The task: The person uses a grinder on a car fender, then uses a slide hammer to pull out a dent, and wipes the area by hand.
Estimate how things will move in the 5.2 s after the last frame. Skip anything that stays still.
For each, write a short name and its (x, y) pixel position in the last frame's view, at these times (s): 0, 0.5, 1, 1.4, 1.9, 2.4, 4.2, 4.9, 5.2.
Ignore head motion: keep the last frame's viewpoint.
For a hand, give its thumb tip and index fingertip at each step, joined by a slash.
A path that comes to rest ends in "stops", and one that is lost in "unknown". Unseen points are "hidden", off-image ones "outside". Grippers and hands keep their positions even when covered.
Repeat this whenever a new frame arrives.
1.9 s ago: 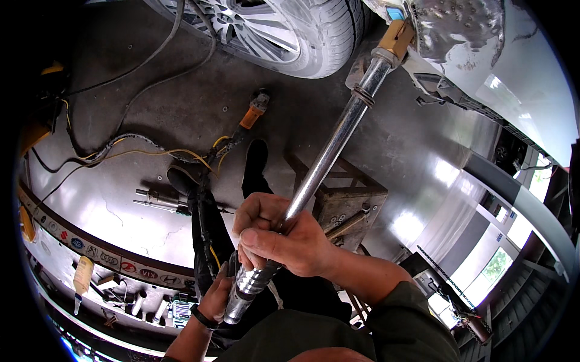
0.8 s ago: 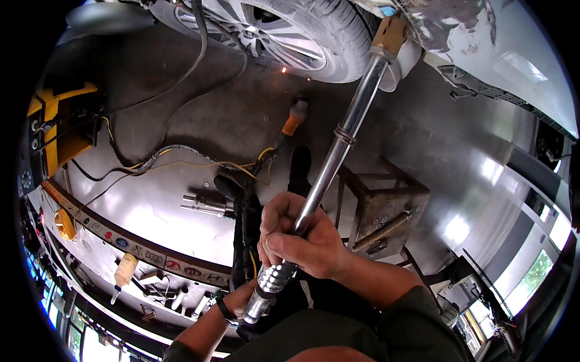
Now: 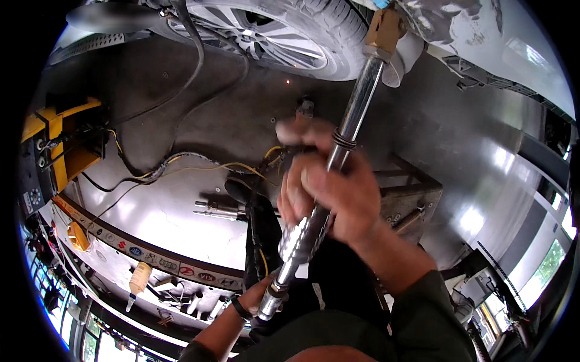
chrome slide hammer dent puller with brass head: (335, 163) (315, 160) (330, 169) (330, 163) (331, 162) (329, 163) stops
left hand: (270, 275)/(286, 283) (250, 273)/(246, 264) (280, 275)/(287, 280) (282, 280)/(288, 282) (280, 276)/(289, 280) (279, 279)/(288, 284) (281, 291)/(287, 281) (279, 285)/(286, 281) (274, 275)/(285, 283)
right hand: (304, 172)/(282, 130) (283, 216)/(280, 175) (292, 222)/(306, 214) (294, 216)/(307, 211) (294, 214)/(309, 211) (281, 234)/(298, 225) (275, 233)/(275, 230) (276, 237)/(276, 234) (277, 242)/(275, 233)

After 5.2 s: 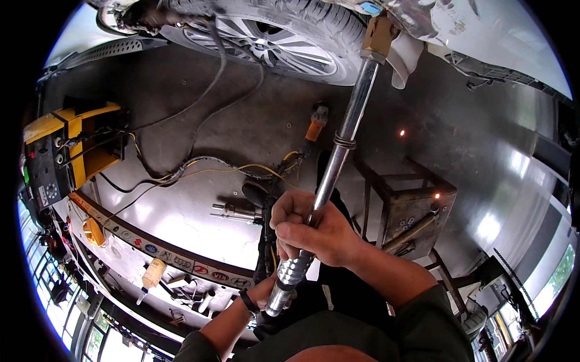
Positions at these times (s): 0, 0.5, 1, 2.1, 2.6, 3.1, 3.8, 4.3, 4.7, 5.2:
chrome slide hammer dent puller with brass head: (334, 166) (342, 177) (343, 172) (150, 296) (185, 346) (202, 346) (141, 259) (133, 240) (152, 205) (141, 169)
ground clamp on a dark cable: hidden hidden hidden (267, 164) (258, 161) (251, 158) (170, 48) (169, 90) (168, 94) (191, 16)
left hand: (285, 274)/(295, 282) (283, 275)/(295, 286) (287, 273)/(297, 279) (235, 281)/(251, 282) (273, 301)/(285, 301) (294, 302)/(301, 300) (233, 276)/(245, 280) (234, 270)/(243, 269) (222, 269)/(229, 270) (191, 247)/(199, 251)
right hand: (279, 230)/(279, 223) (286, 234)/(282, 224) (288, 230)/(284, 222) (275, 163)/(278, 162) (267, 155)/(266, 154) (261, 151)/(259, 148) (190, 78)/(191, 76) (199, 99)/(203, 83) (201, 96)/(195, 83) (203, 22)/(208, 11)

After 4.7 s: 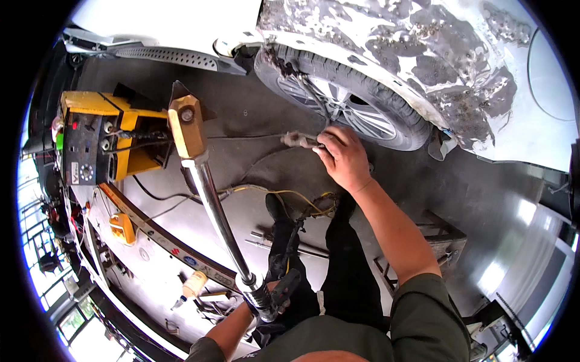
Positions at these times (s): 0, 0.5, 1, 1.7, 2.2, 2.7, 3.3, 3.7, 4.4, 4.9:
chrome slide hammer dent puller with brass head: (220, 222) (215, 187) (273, 166) (279, 166) (278, 162) (283, 163) (299, 172) (352, 212) (409, 210) (412, 209)
ground clamp on a dark cable: (301, 140) (344, 92) (356, 81) (355, 82) (356, 80) (350, 82) (350, 82) (350, 82) hidden hidden
left hand: (282, 288)/(286, 289) (258, 266)/(262, 270) (258, 260)/(263, 269) (255, 258)/(261, 264) (253, 259)/(262, 266) (256, 255)/(263, 262) (264, 262)/(276, 269) (295, 280)/(298, 272) (349, 296)/(358, 297) (358, 294)/(362, 298)
right hand: (321, 149)/(321, 139) (345, 98)/(350, 91) (347, 90)/(355, 84) (347, 89)/(354, 85) (350, 88)/(357, 84) (346, 101)/(358, 94) (255, 219)/(265, 206) (335, 246)/(337, 224) (417, 213)/(402, 225) (419, 213)/(405, 226)

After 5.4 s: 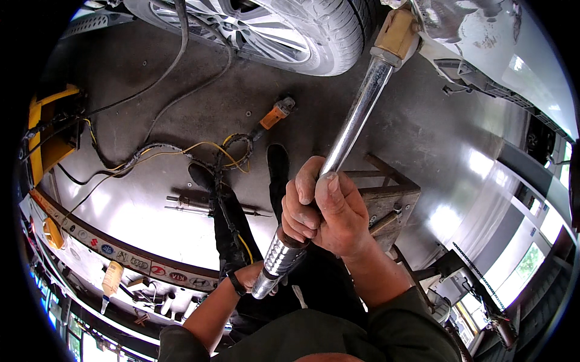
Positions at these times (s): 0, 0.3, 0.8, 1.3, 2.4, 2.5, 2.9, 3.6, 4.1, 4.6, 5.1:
chrome slide hammer dent puller with brass head: (337, 156) (337, 157) (316, 157) (315, 161) (319, 160) stops
left hand: (277, 277)/(285, 278) (277, 272)/(284, 275) (263, 275)/(269, 275) (256, 265)/(266, 276) (261, 265)/(271, 268) (262, 269)/(271, 269) (258, 257)/(271, 267) (258, 263)/(270, 271) (261, 260)/(274, 262) stops
right hand: (336, 172)/(309, 200) (338, 172)/(310, 199) (292, 201)/(278, 212) (269, 211)/(257, 194) (259, 234)/(254, 228) (262, 233)/(255, 228) (310, 121)/(282, 125) (264, 236)/(254, 223) (259, 234)/(257, 230) stops

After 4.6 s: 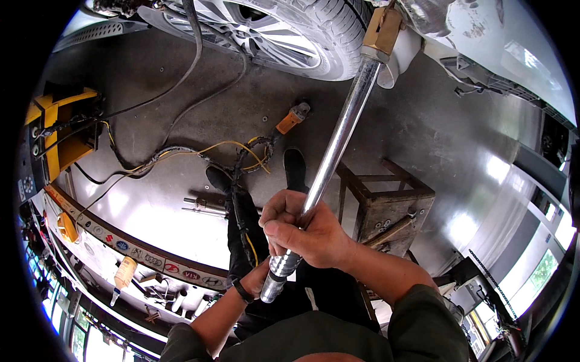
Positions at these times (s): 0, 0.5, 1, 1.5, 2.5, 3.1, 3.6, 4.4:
chrome slide hammer dent puller with brass head: (333, 158) (331, 159) (332, 157) (322, 155) (335, 163) (333, 164) (322, 165) (331, 167)
left hand: (273, 257)/(288, 264) (273, 261)/(287, 264) (274, 261)/(287, 262) (267, 263)/(280, 273) (285, 272)/(294, 276) (279, 272)/(291, 277) (269, 266)/(285, 279) (275, 271)/(286, 277)
right hand: (270, 229)/(268, 225) (267, 229)/(266, 225) (268, 230)/(265, 227) (288, 156)/(276, 153) (277, 238)/(275, 235) (272, 236)/(271, 233) (312, 111)/(292, 116) (272, 235)/(271, 231)

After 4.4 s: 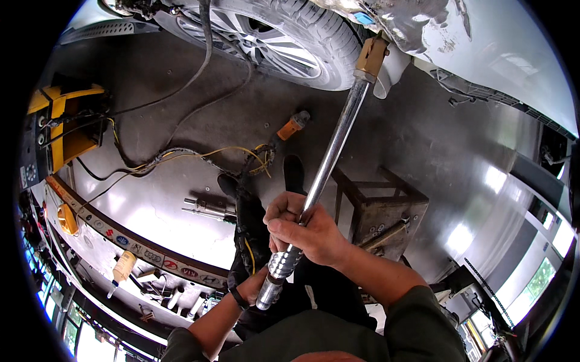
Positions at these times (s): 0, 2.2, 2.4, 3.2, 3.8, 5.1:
left hand: (271, 269)/(282, 275) (274, 264)/(288, 264) (274, 265)/(287, 266) (274, 266)/(288, 266) (275, 267)/(289, 267) (269, 269)/(283, 276)

